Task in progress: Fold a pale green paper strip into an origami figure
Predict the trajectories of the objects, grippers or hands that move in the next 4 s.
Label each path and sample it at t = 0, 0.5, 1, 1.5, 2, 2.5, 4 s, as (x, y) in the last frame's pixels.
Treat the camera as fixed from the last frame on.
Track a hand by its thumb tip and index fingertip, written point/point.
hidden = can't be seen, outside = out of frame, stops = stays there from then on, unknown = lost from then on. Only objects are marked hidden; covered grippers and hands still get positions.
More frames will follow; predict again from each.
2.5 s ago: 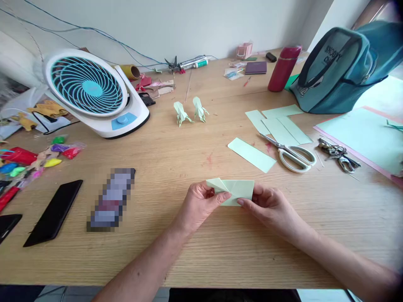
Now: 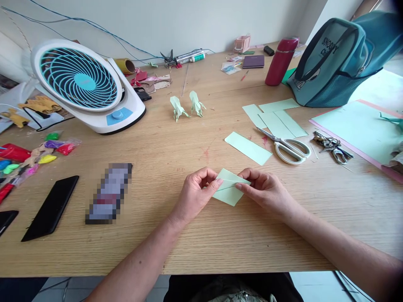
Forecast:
partly folded pale green origami paper: (229, 186) (229, 181) (234, 185) (230, 200) (225, 197) (224, 196) (225, 193)
left hand: (225, 180)/(218, 186) (215, 174)/(216, 167) (221, 189)/(229, 193) (217, 204)/(226, 206) (219, 210)/(222, 211) (220, 208)/(222, 209) (217, 199)/(221, 203)
right hand: (235, 184)/(237, 186) (242, 174)/(242, 168) (243, 186)/(241, 183) (246, 215)/(231, 205) (240, 213)/(236, 208) (243, 205)/(245, 213) (245, 203)/(235, 208)

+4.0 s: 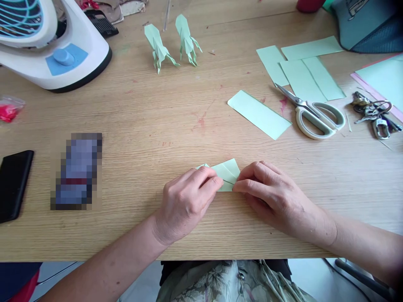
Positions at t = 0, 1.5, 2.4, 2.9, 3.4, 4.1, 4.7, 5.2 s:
left hand: (214, 182)/(219, 187) (231, 244)/(232, 188) (232, 248)/(231, 188) (229, 248)/(232, 189) (221, 237)/(235, 192) (221, 243)/(238, 194) (222, 234)/(234, 188) (228, 245)/(234, 190)
right hand: (249, 188)/(236, 193) (260, 207)/(238, 196) (264, 208)/(244, 198) (268, 200)/(250, 189) (263, 209)/(247, 202) (268, 209)/(242, 202) (268, 206)/(245, 205) (258, 218)/(241, 205)

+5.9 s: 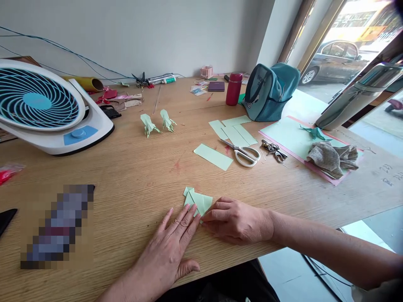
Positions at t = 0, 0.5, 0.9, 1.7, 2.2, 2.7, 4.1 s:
left hand: (203, 273)/(204, 218) (202, 274)/(202, 217) (202, 268)/(203, 216) (202, 267)/(205, 220) (201, 270)/(203, 219) (201, 265)/(205, 219) (200, 254)/(199, 212)

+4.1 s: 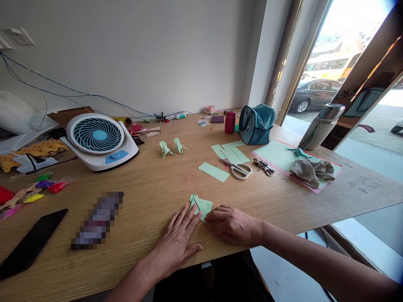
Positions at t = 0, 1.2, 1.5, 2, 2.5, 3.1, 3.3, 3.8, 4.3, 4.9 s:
partly folded pale green origami paper: (201, 207) (203, 206) (204, 206) (203, 199) (200, 192) (198, 194) (200, 197) (200, 197) (202, 194) (202, 199)
left hand: (202, 249)/(202, 213) (203, 207)/(196, 196) (204, 209)/(198, 197) (205, 198)/(199, 184) (202, 191)/(199, 192) (198, 191)/(196, 194) (202, 196)/(196, 199) (201, 193)/(193, 197) (197, 190)/(188, 198) (197, 190)/(188, 201)
right hand: (214, 233)/(207, 230) (216, 232)/(209, 232) (216, 231)/(210, 231) (225, 207)/(214, 202) (200, 199)/(206, 201) (197, 200)/(206, 206) (198, 200)/(208, 205) (195, 210)/(209, 211) (196, 209)/(211, 207) (196, 199)/(203, 200)

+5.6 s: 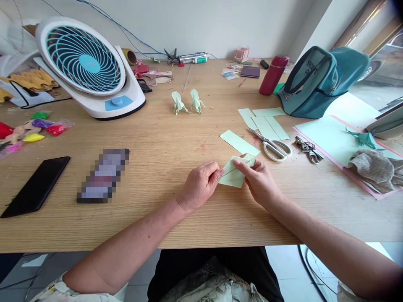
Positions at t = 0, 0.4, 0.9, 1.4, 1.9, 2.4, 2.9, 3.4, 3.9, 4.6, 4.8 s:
partly folded pale green origami paper: (235, 172) (238, 169) (233, 172) (230, 175) (231, 189) (230, 188) (232, 187) (231, 184) stops
left hand: (223, 170)/(212, 181) (225, 171)/(219, 179) (223, 170)/(225, 163) (222, 170)/(223, 169) (222, 187)/(224, 188) (217, 197)/(225, 192) (221, 194)/(222, 197) (225, 191)/(225, 194) (222, 186)/(223, 190) (219, 189)/(226, 187) (218, 187)/(225, 189)
right hand: (235, 162)/(239, 167) (237, 159)/(241, 164) (235, 164)/(238, 153) (246, 184)/(240, 176) (238, 197)/(232, 193) (239, 197)/(232, 193) (238, 199)/(236, 198) (234, 194)/(232, 193) (236, 188)/(234, 187) (237, 187)/(235, 191) (237, 186)/(235, 191)

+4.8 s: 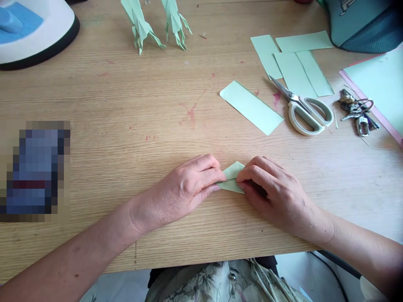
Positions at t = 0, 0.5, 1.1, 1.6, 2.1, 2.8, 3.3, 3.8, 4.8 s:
partly folded pale green origami paper: (233, 177) (234, 177) (234, 178) (237, 178) (237, 177) (234, 177) (236, 179) (238, 178) (243, 181)
left hand: (217, 185)/(228, 186) (212, 186)/(224, 191) (208, 211)/(224, 189) (219, 247)/(227, 189) (226, 247)/(227, 190) (237, 242)/(231, 188) (238, 238)/(226, 185) (235, 233)/(224, 184) (236, 215)/(237, 180)
right hand: (245, 180)/(243, 188) (246, 180)/(243, 187) (249, 184)/(236, 186) (257, 207)/(235, 189) (261, 208)/(237, 194) (255, 215)/(236, 192) (251, 228)/(236, 193) (250, 229)/(239, 189) (256, 186)/(255, 181)

